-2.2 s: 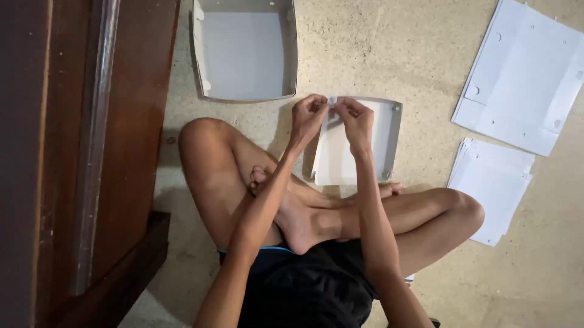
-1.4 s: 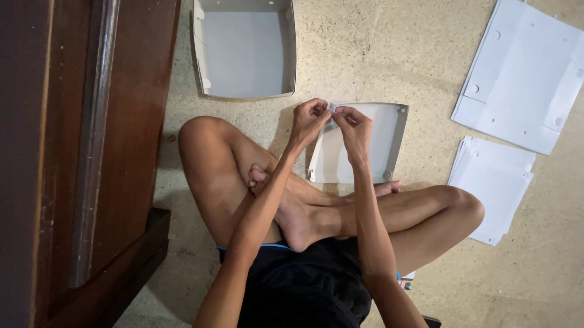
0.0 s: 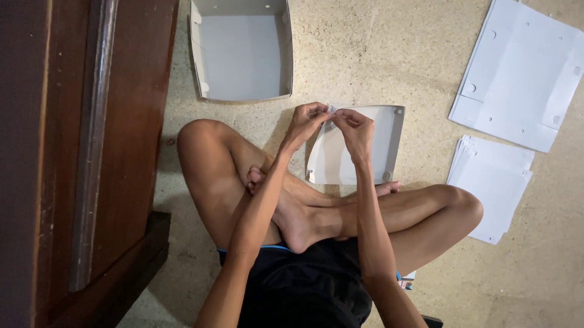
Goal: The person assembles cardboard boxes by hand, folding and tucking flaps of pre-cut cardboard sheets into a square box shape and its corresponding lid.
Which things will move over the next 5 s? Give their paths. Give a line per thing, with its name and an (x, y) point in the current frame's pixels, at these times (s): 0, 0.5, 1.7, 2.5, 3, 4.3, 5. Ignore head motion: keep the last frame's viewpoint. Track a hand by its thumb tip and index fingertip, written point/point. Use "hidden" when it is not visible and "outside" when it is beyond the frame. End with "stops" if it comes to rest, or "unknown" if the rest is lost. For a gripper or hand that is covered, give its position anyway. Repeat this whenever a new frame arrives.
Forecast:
white cardboard box lid: (357, 146) (355, 147) (368, 149) (386, 141) (389, 137) (319, 89) (304, 55)
left hand: (331, 113)/(331, 115) (332, 113)/(330, 113) (355, 124)/(368, 101) (347, 179)/(345, 171) (337, 170)/(337, 171) (275, 131)/(262, 117) (218, 74)/(215, 59)
right hand: (330, 117)/(334, 113) (329, 114)/(330, 115) (368, 102)/(364, 102) (427, 117)/(425, 115) (445, 167)/(441, 167) (373, 130)/(368, 125) (312, 146)/(310, 131)

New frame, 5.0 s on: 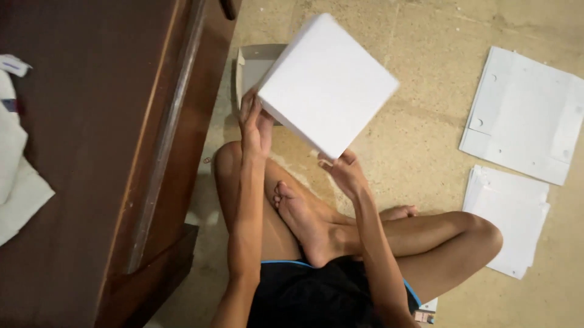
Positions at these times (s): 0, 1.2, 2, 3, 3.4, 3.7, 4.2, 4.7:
white cardboard box lid: (328, 85) (307, 69) (310, 75) (319, 86) (329, 89) (337, 94) (366, 144) (386, 131)
deep cardboard box base: (257, 73) (262, 82) hidden (283, 65) stops
left hand: (258, 98)/(256, 86) (242, 84)/(230, 76) (281, 104)/(263, 89) (275, 110)/(267, 96) (281, 120)/(277, 104) (284, 124)/(273, 105) (360, 155)/(365, 125) (361, 154)/(367, 146)
right hand: (332, 161)/(331, 148) (339, 111)/(343, 102) (344, 110)/(339, 108) (377, 114)/(373, 109) (376, 119)/(385, 112) (379, 121)/(386, 122) (365, 138)/(374, 138) (358, 147)/(368, 141)

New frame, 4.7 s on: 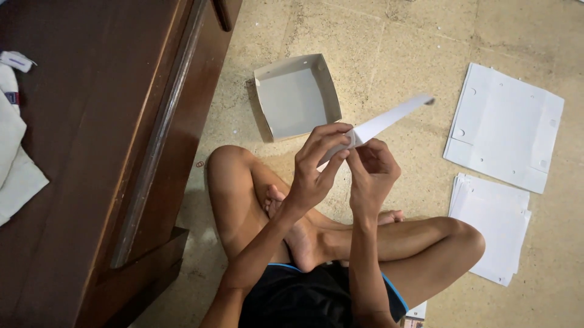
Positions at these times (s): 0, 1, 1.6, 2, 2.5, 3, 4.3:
white cardboard box lid: (370, 130) (330, 134) (339, 102) (302, 87) (301, 94) (297, 95) (296, 84)
left hand: (346, 150)/(351, 142) (361, 155)/(367, 140) (298, 147)/(291, 131) (283, 131)/(267, 112) (283, 134)/(267, 114) (271, 137)/(261, 116) (275, 119)/(260, 100)
right hand: (344, 146)/(354, 140) (372, 153)/(372, 146) (399, 124)/(397, 116) (351, 114)/(350, 111) (348, 118)/(354, 110) (338, 123)/(341, 119) (337, 117)/(342, 101)

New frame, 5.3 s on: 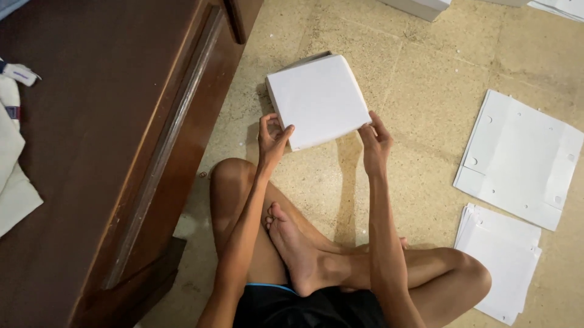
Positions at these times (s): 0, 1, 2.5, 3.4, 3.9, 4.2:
white cardboard box lid: (318, 100) (314, 95) (325, 110) (325, 114) stops
deep cardboard box base: (313, 98) (312, 99) (320, 118) (320, 122) stops
left hand: (295, 127)/(278, 116) (299, 129)/(273, 107) (282, 117)/(273, 109) (283, 122)/(276, 114) (283, 130)/(279, 117) (294, 132)/(281, 116)
right hand: (361, 124)/(370, 110) (360, 114)/(363, 102) (375, 111)/(370, 101) (376, 116)/(371, 103) (375, 108)/(372, 105) (364, 116)/(392, 113)

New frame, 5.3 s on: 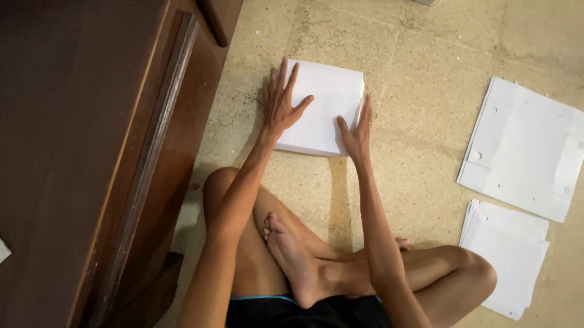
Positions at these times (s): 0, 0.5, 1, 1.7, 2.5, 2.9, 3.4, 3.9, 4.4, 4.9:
white cardboard box lid: (320, 107) (310, 75) (289, 29) (286, 27) (313, 60) (334, 128) (347, 112) (331, 224) (322, 235) (320, 238)
deep cardboard box base: (318, 117) (308, 85) (287, 41) (282, 43) (311, 69) (330, 137) (324, 182) stops
left hand: (314, 96)/(297, 63) (283, 112)/(243, 86) (281, 133)/(247, 119) (291, 137)/(272, 120) (294, 106)/(293, 93) (296, 155)/(290, 142) (344, 135)/(327, 99) (377, 155)/(382, 143) (348, 172)/(348, 179) (358, 181)/(339, 184)
right hand: (339, 116)/(370, 96) (323, 113)/(351, 102) (303, 68)/(331, 56) (329, 168)/(326, 167) (341, 94)/(353, 86) (370, 158)/(380, 148) (353, 160)/(399, 130) (407, 174)/(403, 153) (364, 179)/(360, 178) (352, 184)/(356, 183)

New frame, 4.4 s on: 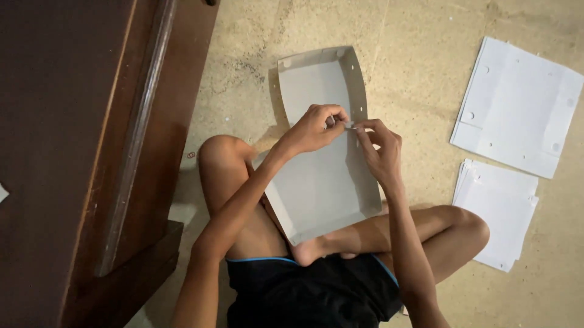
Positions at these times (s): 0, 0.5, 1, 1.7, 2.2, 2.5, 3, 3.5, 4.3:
white cardboard box lid: (319, 182) (318, 184) (310, 186) (305, 186) (301, 187) (300, 186) (303, 185) (300, 191) (303, 178)
left hand: (344, 123)/(343, 130) (354, 130)/(335, 135) (347, 129)/(328, 133) (340, 136)/(329, 137) (336, 139)/(330, 141) (339, 136)/(330, 138) (328, 126)/(322, 132) (325, 130)/(321, 132) (301, 117)/(297, 120)
right hand: (359, 129)/(355, 129) (347, 134)/(352, 133) (342, 136)/(346, 133) (339, 136)/(342, 133) (346, 139)/(343, 138) (346, 137)/(345, 135) (343, 130)/(343, 125) (330, 134)/(331, 133) (299, 137)/(306, 119)

